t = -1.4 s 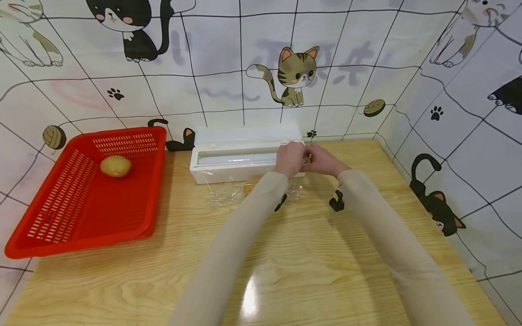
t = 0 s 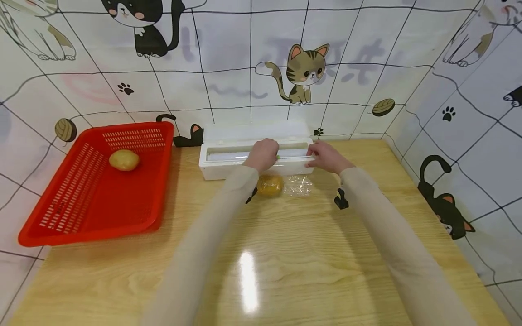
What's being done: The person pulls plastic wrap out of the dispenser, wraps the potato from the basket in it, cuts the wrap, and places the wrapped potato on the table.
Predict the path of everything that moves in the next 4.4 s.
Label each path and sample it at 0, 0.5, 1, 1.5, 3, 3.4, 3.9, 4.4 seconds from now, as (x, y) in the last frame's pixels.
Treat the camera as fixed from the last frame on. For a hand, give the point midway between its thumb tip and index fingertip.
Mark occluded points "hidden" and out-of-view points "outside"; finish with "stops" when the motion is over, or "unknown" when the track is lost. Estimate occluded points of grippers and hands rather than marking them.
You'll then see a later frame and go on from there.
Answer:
sheet of clear plastic wrap: (281, 186) (281, 186) (281, 186) (281, 186) (281, 186) (266, 185) stops
small green slide cutter: hidden (257, 158) (223, 160) (209, 159) (199, 159) stops
left hand: (278, 158) (259, 161) (228, 161) (211, 159) (237, 167) (252, 168) (251, 172) (249, 172)
right hand: (311, 162) (308, 163) (307, 163) (306, 163) (308, 165) (309, 175) (305, 180) (285, 181)

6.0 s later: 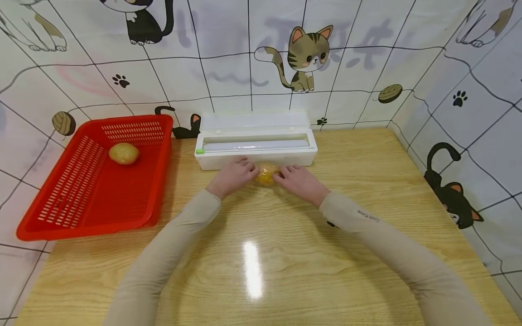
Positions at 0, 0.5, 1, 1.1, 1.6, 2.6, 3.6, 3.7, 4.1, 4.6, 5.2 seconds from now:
yellow potato: (266, 175) (266, 171) (266, 173) (266, 173) (268, 175) (266, 185) (267, 183) (268, 183) (267, 185) (265, 182) (262, 186)
sheet of clear plastic wrap: (266, 175) (266, 171) (269, 174) (269, 173) (268, 175) (270, 197) (267, 188) (267, 188) (271, 200) (268, 204) (266, 198)
left hand: (255, 172) (251, 174) (243, 175) (248, 173) (263, 172) (270, 180) (273, 180) (273, 180) (272, 180) (272, 179) (271, 173)
right hand: (285, 178) (290, 183) (296, 170) (292, 166) (280, 176) (284, 213) (274, 206) (276, 208) (280, 198) (271, 202) (275, 204)

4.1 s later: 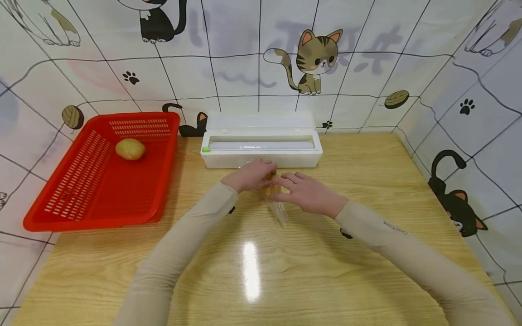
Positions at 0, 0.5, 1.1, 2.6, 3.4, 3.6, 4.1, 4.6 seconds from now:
sheet of clear plastic wrap: (276, 201) (273, 204) (270, 198) (275, 189) (270, 187) (270, 188) (272, 191) (274, 192)
right hand: (284, 199) (275, 203) (279, 204) (283, 184) (278, 193) (275, 189) (275, 189) (279, 186)

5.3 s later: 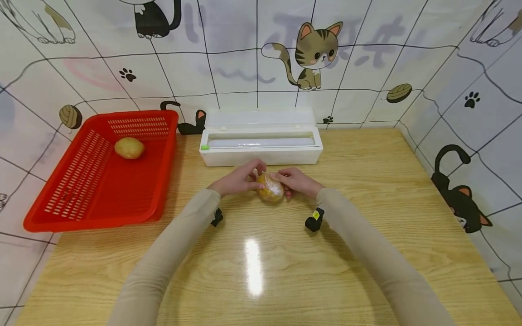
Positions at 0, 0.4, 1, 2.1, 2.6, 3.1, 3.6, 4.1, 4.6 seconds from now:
sheet of clear plastic wrap: (272, 187) (273, 188) (269, 185) (263, 183) (256, 186) (256, 190) (262, 192) (267, 186) (274, 180)
left hand: (270, 179) (271, 180) (270, 180) (260, 177) (235, 190) (254, 189) (261, 195) (265, 198) (267, 191)
right hand: (277, 181) (285, 174) (278, 190) (272, 187) (280, 176) (274, 183) (274, 171) stops

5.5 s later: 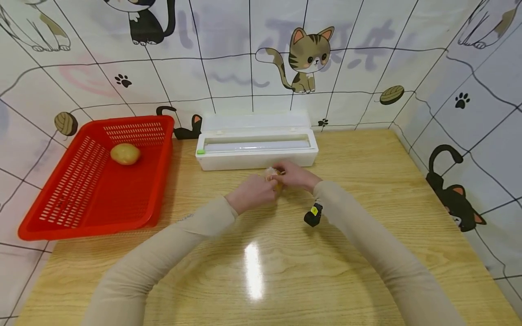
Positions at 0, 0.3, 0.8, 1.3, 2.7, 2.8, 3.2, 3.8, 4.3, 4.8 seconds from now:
sheet of clear plastic wrap: (272, 177) (272, 187) (269, 187) (265, 191) (267, 186) (268, 186) (268, 184) (271, 179) (273, 179) (277, 181)
left hand: (274, 190) (269, 189) (273, 183) (272, 167) (266, 193) (269, 191) (273, 176) (273, 175) (275, 174) (278, 176)
right hand: (274, 174) (275, 177) (274, 178) (269, 176) (270, 176) (270, 176) (272, 174) (278, 170) (281, 170) (288, 171)

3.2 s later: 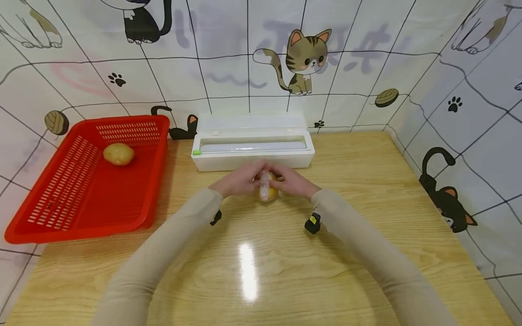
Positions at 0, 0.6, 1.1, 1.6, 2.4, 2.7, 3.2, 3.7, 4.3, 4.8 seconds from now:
right hand: (268, 175) (275, 171) (278, 172) (285, 172) (282, 178) (274, 183) (278, 191) (281, 188) (275, 190) (274, 193)

